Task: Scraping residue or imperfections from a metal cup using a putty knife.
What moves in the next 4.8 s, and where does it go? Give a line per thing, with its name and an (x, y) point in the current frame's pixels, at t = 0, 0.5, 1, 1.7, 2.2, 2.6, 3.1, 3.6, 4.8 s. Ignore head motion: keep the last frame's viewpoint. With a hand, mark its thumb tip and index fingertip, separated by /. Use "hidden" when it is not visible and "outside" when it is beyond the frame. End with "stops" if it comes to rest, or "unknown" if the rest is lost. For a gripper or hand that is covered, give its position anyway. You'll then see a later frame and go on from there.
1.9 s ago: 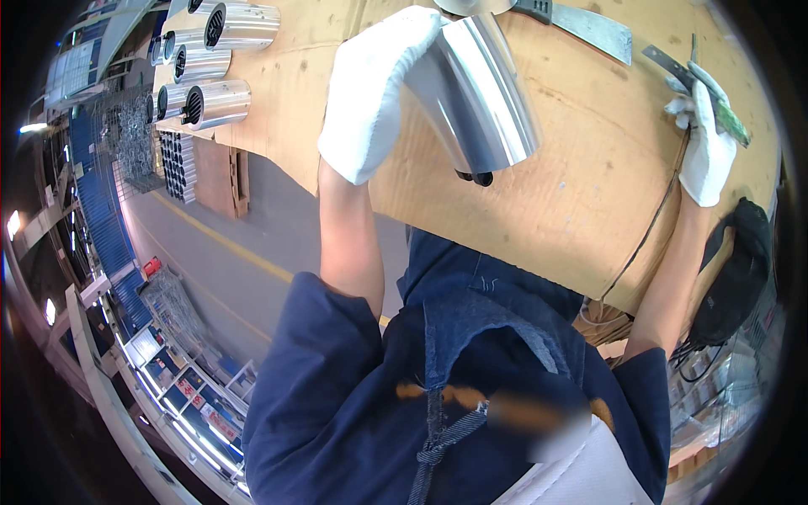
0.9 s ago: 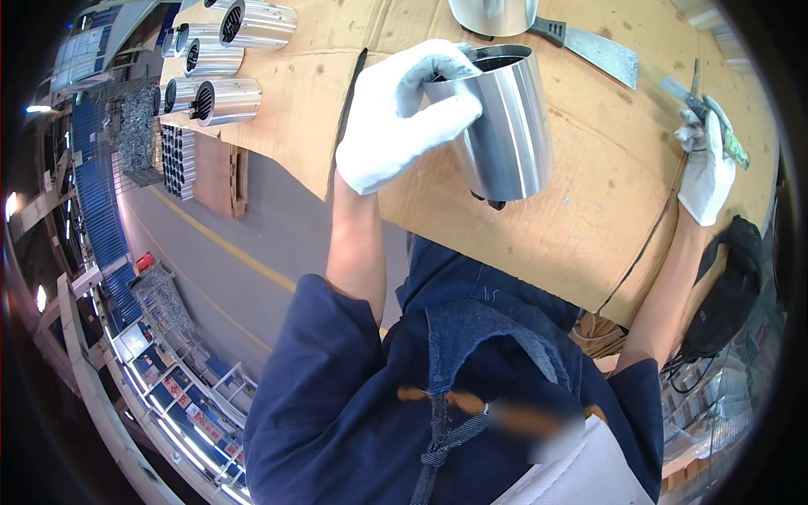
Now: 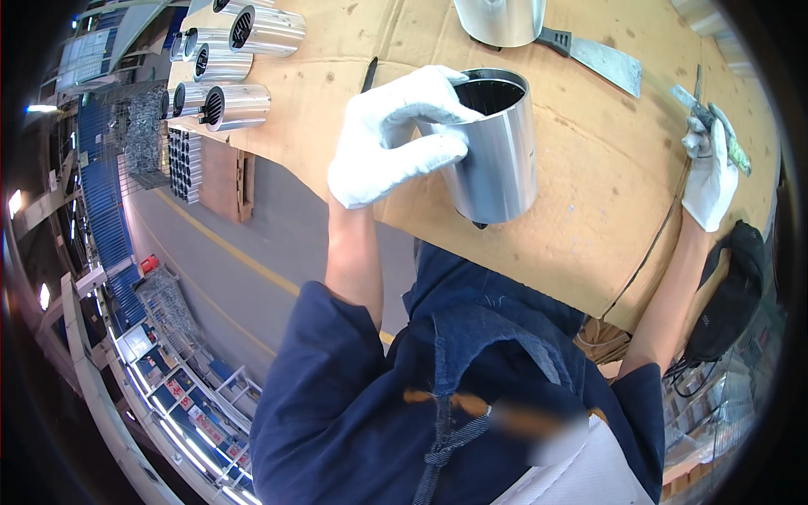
shiny metal cup: (486, 148) (490, 141) (483, 142) (484, 142) (486, 141) (486, 142) (485, 141) (484, 142) (500, 123)
green-handled scraper knife: (715, 126) (686, 129) (579, 96) (584, 97) (603, 102) (578, 105) (580, 103) (583, 101) (689, 119)
left hand: (459, 156)/(470, 122) (458, 135)/(463, 105) (459, 134)/(464, 104) (462, 134)/(465, 105) (465, 135)/(468, 105) (466, 135)/(468, 106) (465, 135)/(469, 106) (463, 133)/(467, 103) (488, 81)/(482, 56)
right hand: (716, 128)/(707, 106) (700, 135)/(682, 97) (605, 98)/(575, 70) (601, 103)/(576, 70) (615, 98)/(601, 73) (580, 104)/(570, 75) (584, 103)/(570, 71) (591, 101)/(578, 72) (683, 116)/(681, 99)

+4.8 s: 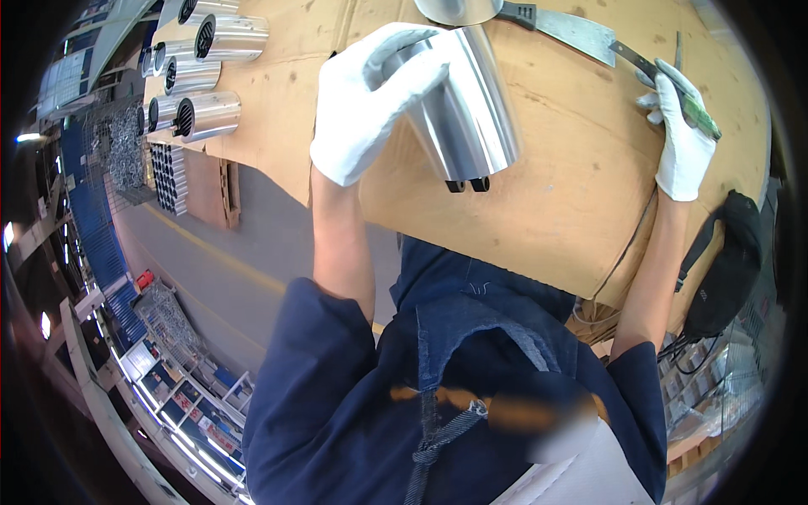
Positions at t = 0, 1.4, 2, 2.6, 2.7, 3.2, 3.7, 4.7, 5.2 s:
shiny metal cup: (460, 105) (438, 112) (458, 114) (470, 100) (474, 105) (464, 130) (473, 126) (475, 138) (476, 128)
left hand: (440, 63)/(435, 37) (417, 58)/(419, 42) (442, 57)/(444, 49) (454, 89)/(444, 25) (455, 93)/(443, 27) (450, 134)/(444, 46) (454, 126)/(443, 65) (460, 146)/(455, 88) (465, 104)/(463, 61)

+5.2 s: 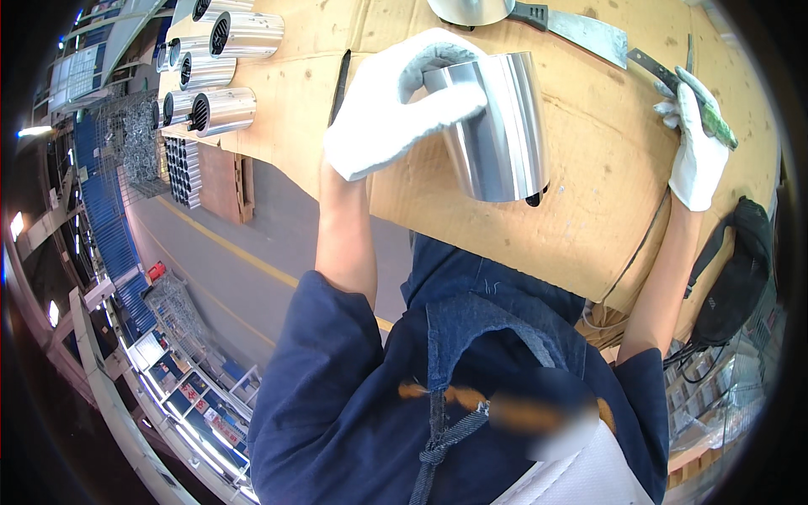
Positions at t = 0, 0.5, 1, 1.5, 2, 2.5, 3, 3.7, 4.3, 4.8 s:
shiny metal cup: (490, 128) (470, 128) (481, 123) (481, 129) stops
green-handled scraper knife: hidden (688, 94) (689, 95) (665, 120) (582, 125) (587, 124) (580, 119) (576, 120) (573, 121) (571, 116)
left hand: (479, 103)/(477, 61) (457, 79)/(451, 61) outside/(473, 33) (460, 82)/(462, 62) (458, 86)/(462, 64) (452, 84)/(460, 62) (454, 85)/(461, 62) (456, 85)/(463, 63) (455, 83)/(462, 61) (462, 86)/(466, 64)

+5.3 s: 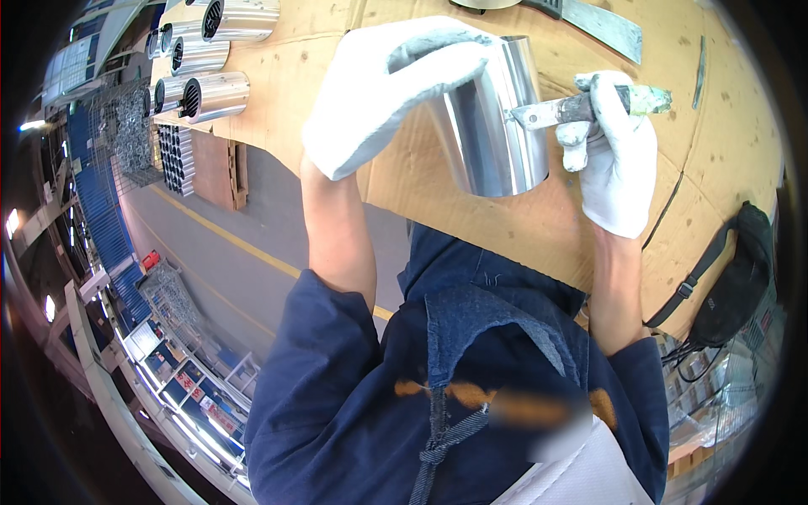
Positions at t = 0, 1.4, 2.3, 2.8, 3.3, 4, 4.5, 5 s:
shiny metal cup: (490, 117) (489, 117) (490, 115) (489, 115) (465, 120) stops
green-handled scraper knife: (590, 107) (585, 104) (589, 107) (585, 105) (587, 106) (702, 96) (694, 88) (669, 90)
left hand: (472, 69)/(475, 47) (464, 64)/(472, 45) (470, 62)/(477, 43) (469, 61)/(476, 45) (432, 55)/(433, 62) (421, 60)/(417, 62) (421, 64)/(417, 62) (430, 55)/(428, 67)
right hand: (601, 90)/(574, 78) (601, 92)/(574, 80) (612, 105)/(594, 79) (601, 101)/(585, 77) (613, 116)/(590, 85) (709, 98)/(701, 79) (692, 87)/(689, 71) (685, 96)/(661, 68)

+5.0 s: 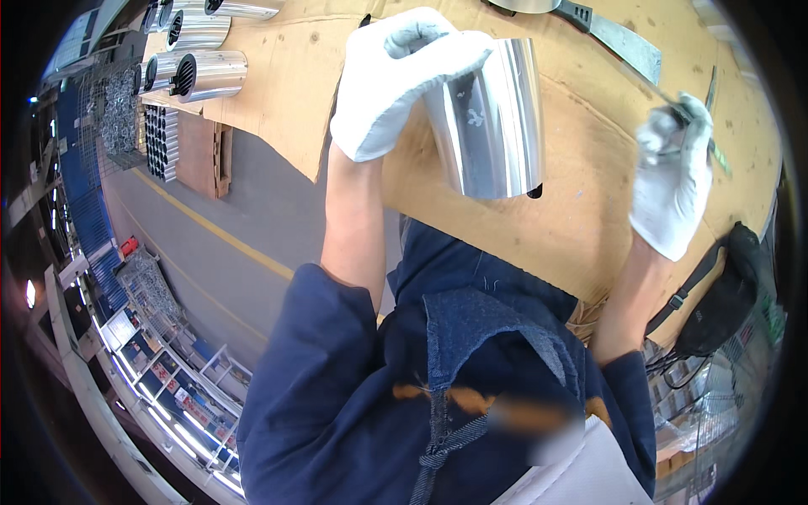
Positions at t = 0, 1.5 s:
green-handled scraper knife: (684, 115) (585, 101)
right hand: (699, 122)/(679, 93) (602, 91)/(573, 73)

